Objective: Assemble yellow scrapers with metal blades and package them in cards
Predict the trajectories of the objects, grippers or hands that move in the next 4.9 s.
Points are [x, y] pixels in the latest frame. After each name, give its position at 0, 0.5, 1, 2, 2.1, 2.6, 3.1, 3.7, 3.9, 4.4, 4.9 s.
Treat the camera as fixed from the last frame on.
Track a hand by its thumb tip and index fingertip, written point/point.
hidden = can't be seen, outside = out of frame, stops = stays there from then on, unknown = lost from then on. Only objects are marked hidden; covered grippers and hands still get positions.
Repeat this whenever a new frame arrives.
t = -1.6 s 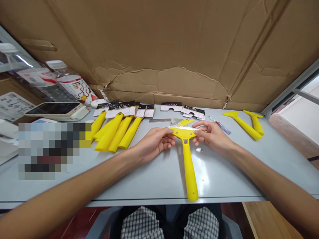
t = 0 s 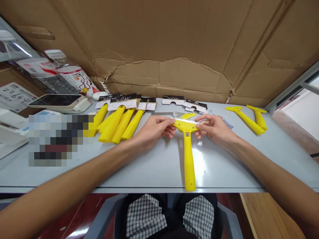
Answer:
left hand: [175, 120]/[177, 127] [175, 123]/[176, 131] [178, 124]/[177, 131] [163, 138]/[165, 140] [163, 138]/[165, 141] [162, 134]/[165, 138] [171, 124]/[174, 125] [177, 127]/[179, 132] [178, 126]/[180, 130] [176, 122]/[177, 123] [178, 124]/[179, 123]
right hand: [194, 126]/[195, 122] [193, 128]/[195, 123] [193, 128]/[195, 122] [195, 126]/[197, 123] [195, 125]/[197, 124] [195, 126]/[196, 124] [193, 126]/[195, 124] [191, 128]/[193, 128] stops

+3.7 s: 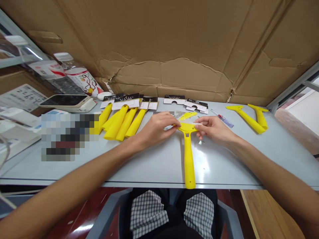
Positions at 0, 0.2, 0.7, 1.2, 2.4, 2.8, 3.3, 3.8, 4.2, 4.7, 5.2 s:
yellow scraper with metal blade: [188, 150] [188, 150] [189, 149] [189, 150] [181, 129] [181, 129] [181, 129] [181, 128] [180, 128] [168, 136] [169, 136]
left hand: [178, 125]/[180, 130] [179, 125]/[180, 128] [177, 120]/[178, 121] [179, 122]/[180, 122] [183, 133]/[185, 121] [180, 133]/[183, 121] [180, 132]/[183, 120] [182, 132]/[185, 118] [180, 131]/[183, 119] [183, 131]/[178, 133] [184, 130]/[178, 132]
right hand: [191, 127]/[193, 126] [191, 127]/[193, 126] [192, 126]/[194, 125] [192, 126]/[192, 126] [191, 127]/[195, 123] [191, 126]/[191, 120] [191, 126]/[191, 119] [191, 127]/[193, 119] [190, 125]/[192, 119] [202, 112]/[203, 115] [203, 129]/[197, 130]

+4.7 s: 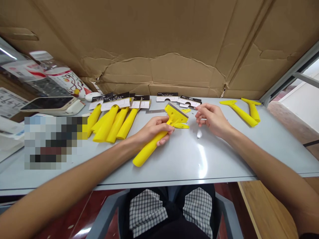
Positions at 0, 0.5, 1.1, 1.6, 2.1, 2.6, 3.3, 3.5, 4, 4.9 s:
yellow scraper with metal blade: [160, 135] [162, 134] [159, 132] [158, 130] [161, 137] [164, 142] [165, 143] [166, 144] [163, 139] [161, 136]
small screwdriver with clear purple and red handle: [217, 115] [217, 115] [217, 115] [217, 115] [217, 115] [217, 115] [217, 115] [217, 115] [214, 113] [208, 111]
left hand: [175, 129]/[170, 130] [176, 127]/[170, 130] [173, 124]/[167, 128] [171, 121]/[165, 125] [175, 127]/[169, 132] [178, 134]/[173, 137] [180, 137]/[173, 138] [181, 137]/[174, 138] [176, 130]/[171, 134] [173, 125]/[168, 129]
right hand: [195, 108]/[196, 111] [197, 126]/[191, 126] [198, 115]/[192, 111] [195, 114]/[189, 114] [196, 118]/[193, 119] [187, 123]/[186, 123] [183, 126]/[188, 120] [184, 127]/[189, 119] [194, 113]/[196, 111] [201, 112]/[199, 112]

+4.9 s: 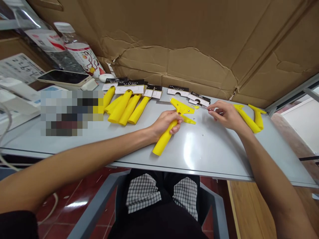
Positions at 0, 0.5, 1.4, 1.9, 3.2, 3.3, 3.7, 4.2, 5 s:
yellow scraper with metal blade: [171, 127] [173, 128] [173, 125] [174, 126] [176, 130] [176, 130] [178, 132] [175, 130] [175, 129]
small screwdriver with clear purple and red handle: [217, 112] [212, 117] [213, 111] [209, 115] [209, 118] [209, 118] [202, 121] [201, 121] [208, 119]
left hand: [183, 119]/[179, 121] [184, 120]/[180, 122] [183, 120]/[178, 122] [185, 123]/[180, 123] [187, 125]/[182, 126] [187, 126]/[183, 126] [189, 129]/[184, 128] [185, 124]/[181, 126] [185, 123]/[180, 125]
right hand: [210, 112]/[207, 111] [206, 116]/[201, 117] [207, 109]/[204, 110] [202, 116]/[200, 115] unknown

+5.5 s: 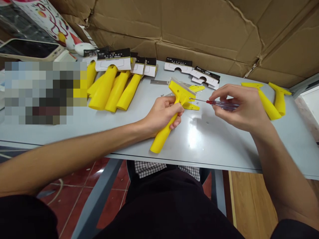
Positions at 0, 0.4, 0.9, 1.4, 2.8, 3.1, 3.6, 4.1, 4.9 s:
small screwdriver with clear purple and red handle: [217, 104] [221, 100] stops
right hand: [215, 107]/[209, 105] [214, 103]/[212, 102] [215, 101]/[213, 104] [218, 100]/[220, 102] [215, 101]/[211, 102] [219, 99]/[212, 99] [224, 93]/[216, 96] [214, 104]/[212, 103] [224, 95]/[219, 99]

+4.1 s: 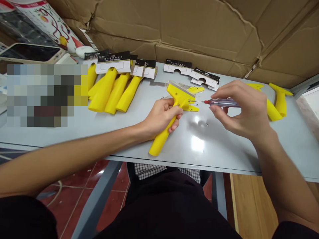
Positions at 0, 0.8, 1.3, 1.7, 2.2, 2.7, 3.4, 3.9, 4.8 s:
right hand: [213, 106]/[211, 105] [223, 97]/[218, 101] [217, 104]/[212, 107] [213, 104]/[215, 112] [215, 103]/[215, 106] [217, 100]/[223, 104] [216, 107]/[218, 102] [217, 106]/[221, 105] [217, 106]/[219, 102]

